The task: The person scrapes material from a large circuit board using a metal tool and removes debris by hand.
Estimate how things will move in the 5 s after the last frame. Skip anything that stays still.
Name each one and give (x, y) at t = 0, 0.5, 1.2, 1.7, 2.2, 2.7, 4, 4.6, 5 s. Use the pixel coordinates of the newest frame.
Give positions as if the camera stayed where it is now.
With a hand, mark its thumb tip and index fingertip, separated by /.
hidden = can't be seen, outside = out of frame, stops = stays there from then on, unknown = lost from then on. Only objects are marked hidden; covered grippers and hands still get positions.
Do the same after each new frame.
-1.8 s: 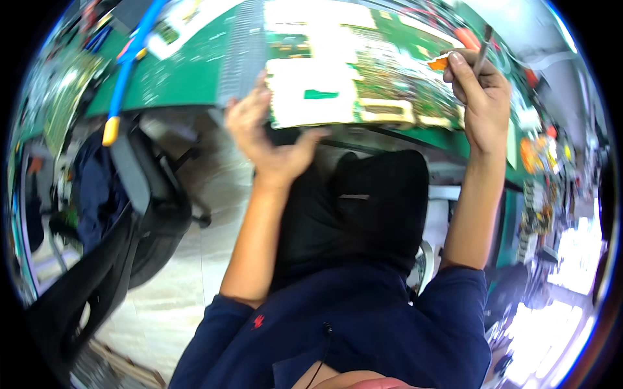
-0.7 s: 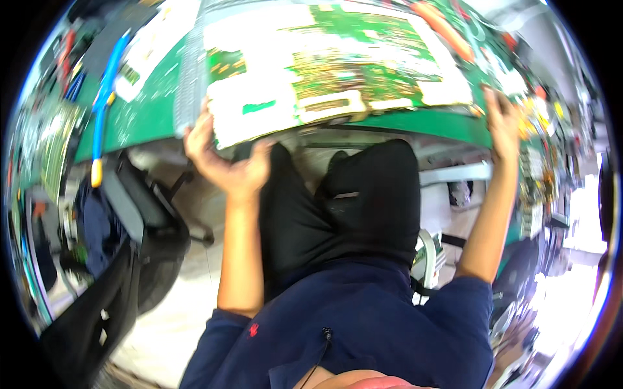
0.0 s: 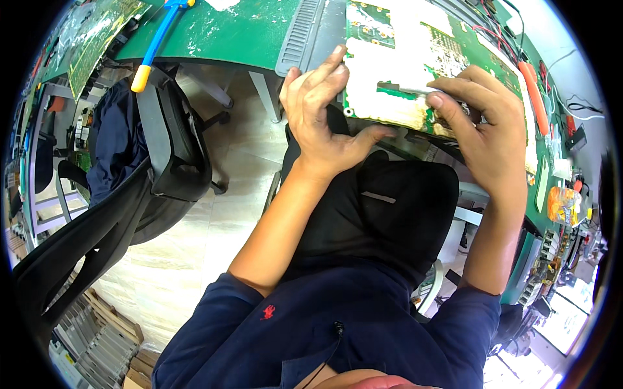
metal scalpel: (428, 92) (417, 89) (413, 78) (418, 90) (412, 86) (414, 90) (405, 83) (411, 77) (411, 76)
right hand: (433, 96)/(438, 87) (431, 95)/(435, 86) (435, 74)/(446, 66) (425, 94)/(425, 83) (428, 90)/(429, 77) (424, 98)/(425, 85) (421, 87)/(425, 75) (431, 75)/(433, 62) (425, 72)/(425, 57)

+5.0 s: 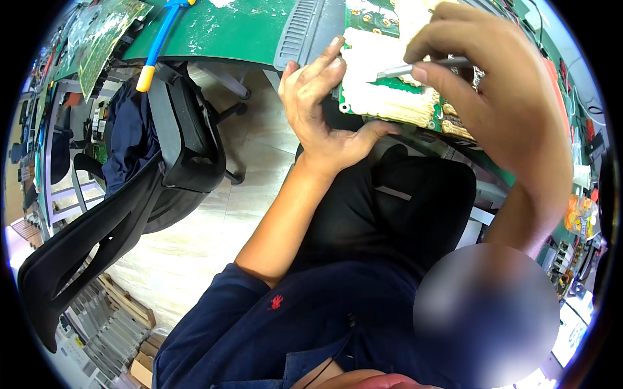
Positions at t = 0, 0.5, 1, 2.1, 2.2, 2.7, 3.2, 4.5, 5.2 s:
metal scalpel: (417, 68) (419, 78) (402, 69) (393, 75) (391, 77) (364, 53) (581, 152) (573, 190) (458, 77)
right hand: (432, 63)/(432, 47) (424, 82)/(424, 70) (421, 68)/(423, 57) (409, 74)/(390, 59) (411, 77)/(385, 61) (372, 58)/(362, 40) (566, 134)/(563, 127) (568, 180)/(573, 182) (464, 86)/(455, 70)

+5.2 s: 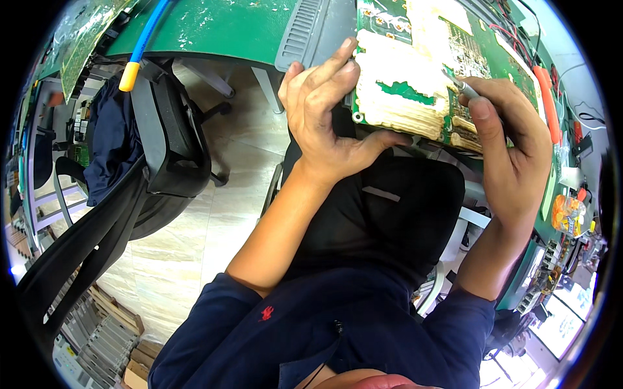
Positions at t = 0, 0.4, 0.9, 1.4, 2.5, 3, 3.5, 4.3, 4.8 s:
metal scalpel: (467, 90) (444, 94) (429, 93) (429, 82) (424, 78) (434, 92) (460, 92) (430, 80) (423, 82)
left hand: (411, 141)/(349, 66) (410, 145)/(353, 70) (413, 143)/(356, 66) (413, 139)/(355, 65) (401, 129)/(350, 69) (408, 140)/(350, 69) (412, 143)/(361, 68) stops
right hand: (473, 100)/(464, 82) (446, 102)/(450, 89) (437, 98)/(441, 90) (437, 87)/(441, 76) (431, 80)/(437, 72) (440, 94)/(445, 88) (449, 88)/(455, 82) (440, 83)/(450, 76) (431, 85)/(440, 81)

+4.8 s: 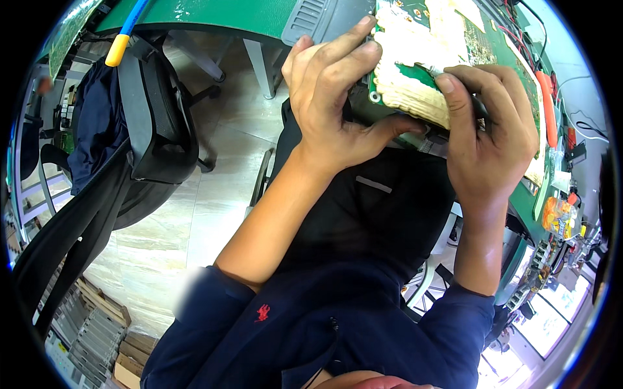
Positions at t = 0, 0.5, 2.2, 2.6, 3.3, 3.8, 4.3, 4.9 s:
metal scalpel: (438, 72) (433, 65) (444, 66) (470, 64) (425, 49) (564, 136) (547, 194) (499, 111)
cream and orange coating scrap: hidden hidden hidden (406, 62) (403, 52) (550, 113) hidden hidden
left hand: (421, 130)/(377, 49) (418, 126)/(374, 48) (412, 127)/(368, 51) (413, 126)/(373, 50) (417, 125)/(372, 49) (402, 122)/(350, 48) (403, 119)/(346, 43) (415, 128)/(366, 49)
right hand: (446, 75)/(455, 73) (447, 71)/(455, 61) (448, 65)/(450, 53) (444, 74)/(454, 51) (416, 50)/(416, 30) (555, 118)/(553, 117) (544, 183)/(548, 182) (497, 115)/(497, 103)

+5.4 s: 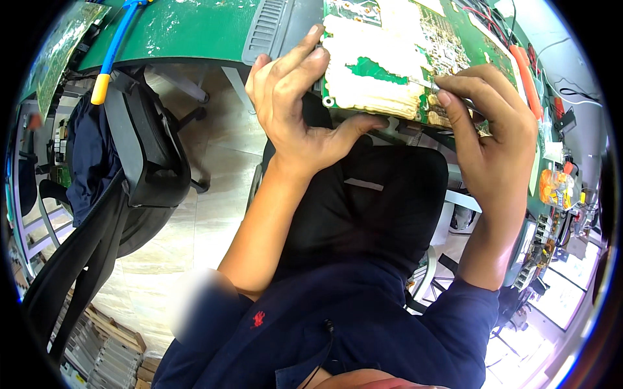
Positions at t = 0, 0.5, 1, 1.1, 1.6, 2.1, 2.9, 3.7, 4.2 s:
right hand: (451, 92)/(448, 83) (450, 93)/(448, 86) (439, 82)/(440, 75) (439, 81)/(438, 74) (435, 81)/(432, 70) (431, 83)/(405, 59) (429, 83)/(410, 60) (414, 65)/(413, 58) (416, 59)/(415, 54)

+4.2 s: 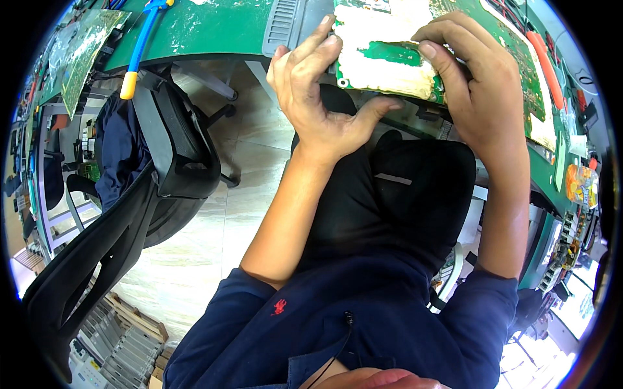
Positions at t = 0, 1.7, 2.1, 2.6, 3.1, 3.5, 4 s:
cream and orange coating scrap: (407, 41) (391, 38) (397, 34) (421, 2) (567, 153) hidden hidden
right hand: (428, 44)/(427, 39) (408, 42)/(409, 32) (413, 35)/(419, 30) (443, 2)/(443, 6) (566, 154)/(564, 154) (576, 145)/(578, 127) (469, 67)/(455, 52)

